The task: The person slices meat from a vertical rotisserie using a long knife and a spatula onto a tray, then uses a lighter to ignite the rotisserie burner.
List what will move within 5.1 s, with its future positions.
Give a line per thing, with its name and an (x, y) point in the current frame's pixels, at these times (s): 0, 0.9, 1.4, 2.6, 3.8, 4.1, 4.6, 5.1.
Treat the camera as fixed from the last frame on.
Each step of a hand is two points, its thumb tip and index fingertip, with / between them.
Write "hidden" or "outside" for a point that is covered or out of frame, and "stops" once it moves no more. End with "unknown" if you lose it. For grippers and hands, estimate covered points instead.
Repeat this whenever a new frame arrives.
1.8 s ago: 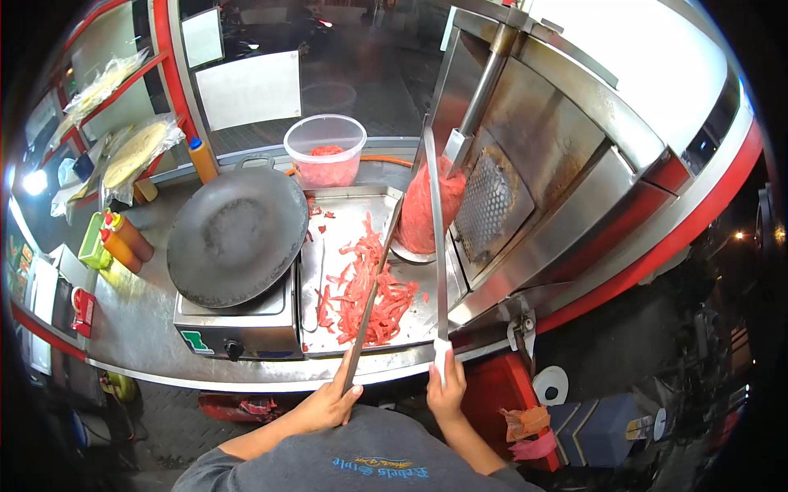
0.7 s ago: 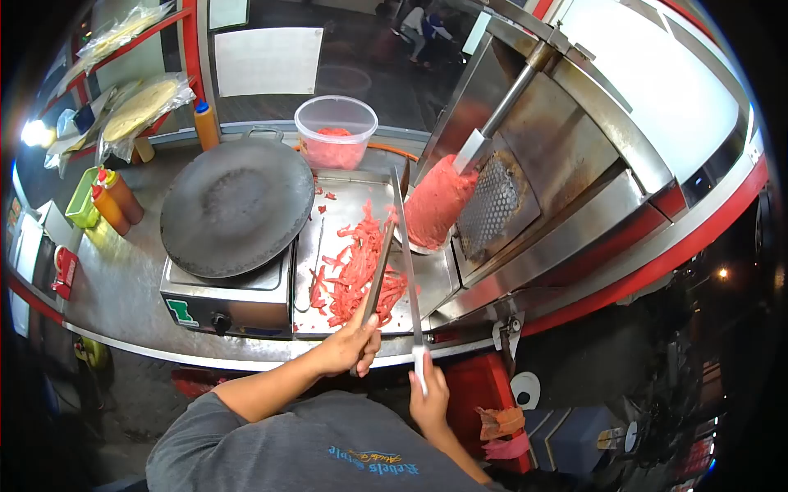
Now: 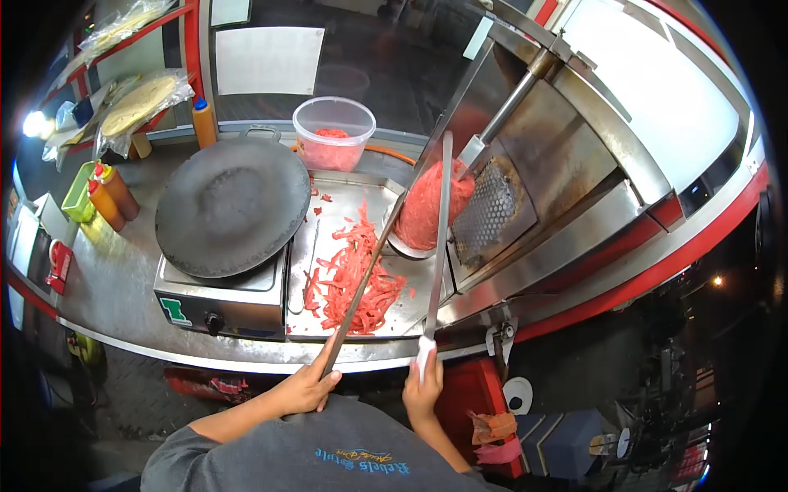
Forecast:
long knife with white handle: (440, 256) (415, 284) (396, 293) (416, 260) (428, 242) (423, 286) (413, 299) (398, 285)
left hand: (340, 374)/(333, 333) (376, 341)/(359, 299) (351, 323)/(374, 332) (372, 352)/(355, 309) (345, 376)/(334, 337) (358, 366)/(344, 325) (368, 345)/(358, 309) (342, 353)/(347, 327)
right hand: (416, 362)/(435, 344) (408, 385)/(424, 364) (392, 393)/(405, 366) (410, 360)/(427, 338) (412, 351)/(430, 330) (407, 380)/(424, 362) (406, 395)/(422, 376) (400, 387)/(415, 362)

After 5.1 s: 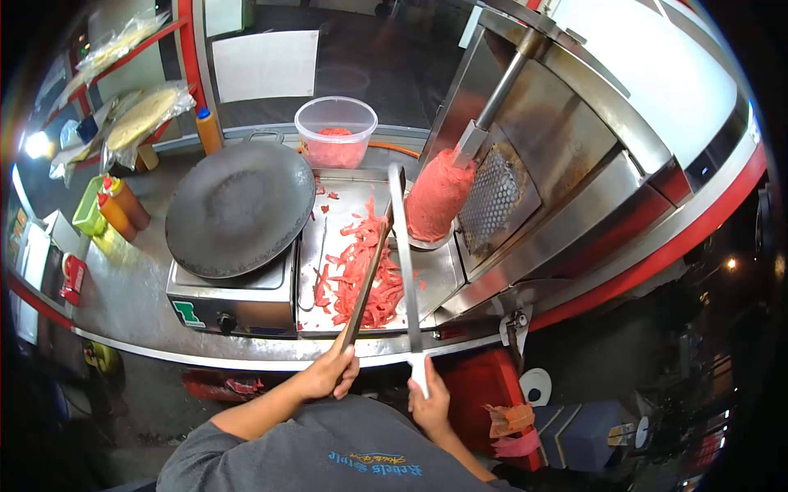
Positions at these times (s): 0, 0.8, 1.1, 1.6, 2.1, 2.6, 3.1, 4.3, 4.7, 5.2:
long knife with white handle: (408, 278) (427, 268) (424, 242) (432, 240) (423, 258) (421, 284) (397, 295) (374, 276) (400, 265) (435, 247)
long wooden spatula: (369, 278) (382, 271) (385, 274) (384, 269) (379, 280) (387, 272) (360, 290) (300, 306) (331, 285) (358, 284)
left hand: (352, 347)/(357, 322) (371, 355)/(357, 317) (380, 345)/(367, 307) (378, 335)/(371, 302) (372, 349)/(361, 315) (383, 328)/(380, 300) (328, 317)/(333, 357) (236, 342)/(258, 370) (292, 363)/(302, 326) (322, 375)/(324, 333)
right hand: (413, 381)/(428, 355) (419, 376)/(435, 358) (420, 349)/(435, 327) (424, 354)/(442, 330) (421, 362)/(434, 341) (423, 388)/(437, 367) (399, 390)/(414, 361) (373, 375)/(389, 351) (383, 372)/(403, 349) (410, 357)/(430, 339)

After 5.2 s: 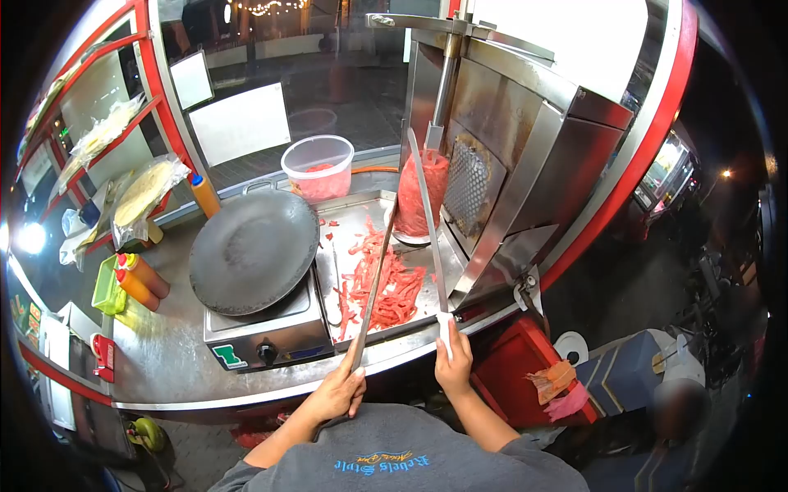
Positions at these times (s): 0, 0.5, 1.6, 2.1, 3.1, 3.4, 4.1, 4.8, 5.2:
long knife with white handle: (432, 237) (427, 236) (429, 214) (429, 234) (432, 284) (410, 255) (441, 255) (424, 246) (412, 243)
long wooden spatula: (376, 285) (385, 278) (383, 290) (386, 284) (392, 274) (390, 276) (389, 280) (393, 268) (394, 264)
left hand: (364, 372)/(357, 337) (385, 364)/(372, 331) (386, 371)/(371, 338) (393, 362)/(373, 329) (404, 327)/(387, 301) (386, 306)/(401, 336) (395, 359)/(379, 327) (409, 325)/(384, 297) (398, 293)/(407, 287)
right hand: (440, 341)/(452, 317) (442, 335)/(451, 311) (439, 318)/(451, 293) (443, 334)/(454, 311) (454, 373)/(460, 348) (434, 336)/(440, 302) (451, 353)/(462, 331) (444, 337)/(453, 312) (436, 320)/(442, 286)

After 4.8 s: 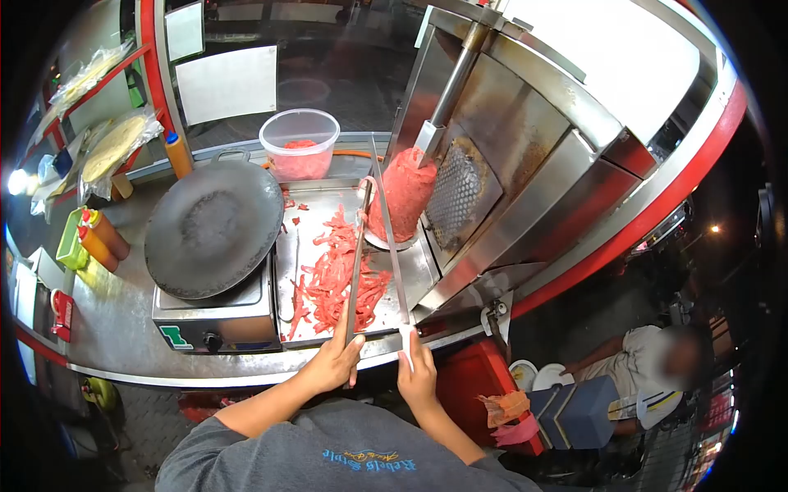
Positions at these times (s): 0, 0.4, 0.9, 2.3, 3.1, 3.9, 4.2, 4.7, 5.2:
long knife with white handle: (394, 252) (381, 249) (404, 215) (375, 261) (399, 220) (392, 269) (378, 287) (408, 275) (400, 277)
long wooden spatula: (356, 273) (357, 269) (343, 282) (351, 273) (351, 281) (354, 277) (349, 275) (347, 288) (352, 283)
left hand: (362, 338)/(341, 302) (356, 305)/(367, 296) (332, 372)/(326, 336) (334, 310)/(339, 352) (347, 368)/(334, 332) (355, 329)/(351, 301) (332, 316)/(337, 358) (340, 374)/(329, 340) (355, 358)/(337, 321)
right hand: (400, 353)/(413, 329) (394, 337)/(406, 302) (399, 330)/(415, 304) (381, 357)/(395, 322) (401, 333)/(417, 310) (404, 364)/(415, 339) (388, 386)/(400, 354) (407, 376)/(420, 355) (406, 375)/(420, 355)

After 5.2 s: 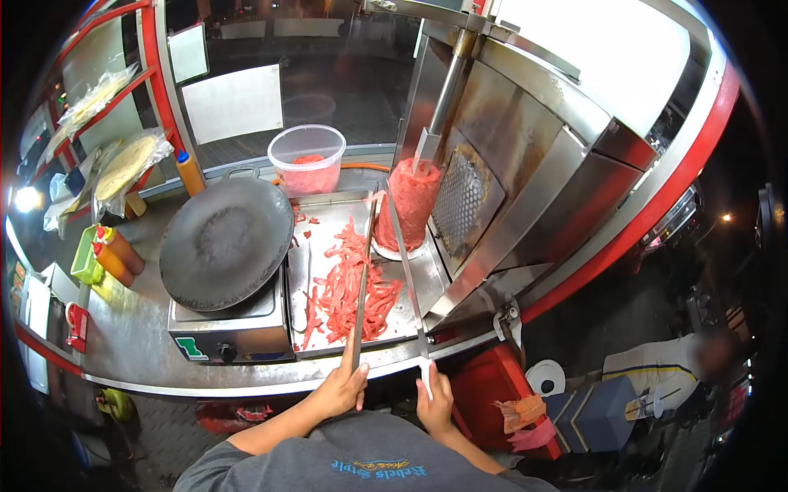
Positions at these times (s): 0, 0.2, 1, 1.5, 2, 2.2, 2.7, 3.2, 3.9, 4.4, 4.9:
long knife with white handle: (410, 285) (400, 254) (389, 271) (406, 242) (389, 258) (394, 271) (404, 299) (387, 300) (410, 238) (405, 265) (392, 279)
long wooden spatula: (362, 293) (364, 288) (351, 297) (359, 302) (357, 305) (348, 322) (363, 279) (351, 288) (362, 296) (364, 290) (361, 283)
left hand: (367, 365)/(349, 330) (370, 356)/(353, 322) (344, 368)/(344, 341) (358, 384)/(342, 350) (360, 358)/(345, 326) (362, 348)/(349, 321) (367, 332)/(356, 301) (336, 339)/(358, 354) (363, 382)/(345, 345) (375, 357)/(352, 319) (355, 316)/(368, 338)
right hand: (419, 382)/(432, 362) (413, 352)/(425, 327) (408, 375)/(419, 348) (417, 351)/(430, 331) (411, 346)/(422, 321) (417, 380)/(431, 359) (420, 394)/(431, 370) (403, 392)/(414, 363) (413, 344)/(427, 320) (416, 364)/(426, 341) (406, 373)/(417, 340)

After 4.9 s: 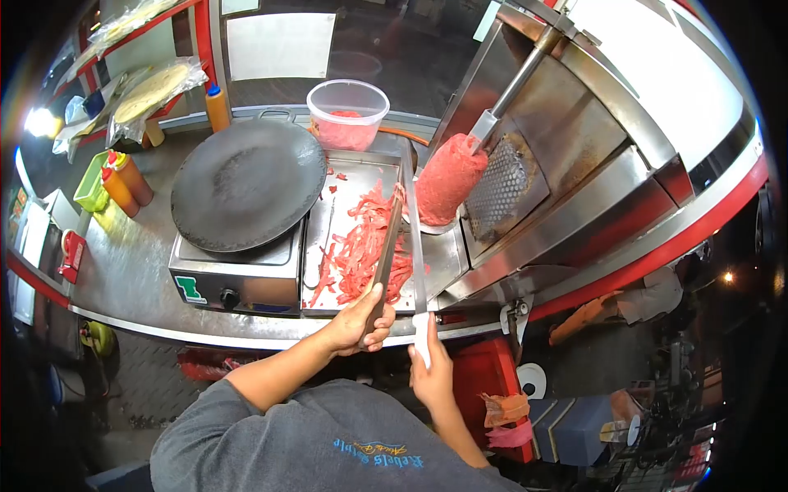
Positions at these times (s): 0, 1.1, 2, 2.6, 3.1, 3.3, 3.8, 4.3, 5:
long knife with white handle: (416, 251) (442, 235) (424, 263) (444, 198) (440, 217) (431, 261) (426, 251) (422, 224) (447, 236)
long wooden spatula: (389, 248) (378, 265) (387, 247) (375, 258) (384, 254) (384, 255) (385, 248) (372, 249) (377, 260)
left hand: (377, 281)/(385, 306) (352, 353)/(347, 316) (380, 305)/(379, 279) (348, 348)/(348, 317) (362, 346)/(355, 308) (367, 338)/(359, 300) (376, 300)/(381, 279) (344, 319)/(356, 309) (350, 344)/(346, 306)
right hand: (412, 349)/(429, 317) (417, 342)/(437, 322) (421, 359)/(436, 334) (424, 314)/(442, 292) (421, 325)/(440, 304) (418, 360)/(435, 341) (423, 354)/(438, 329) (417, 332)/(434, 305) (417, 341)/(436, 323)

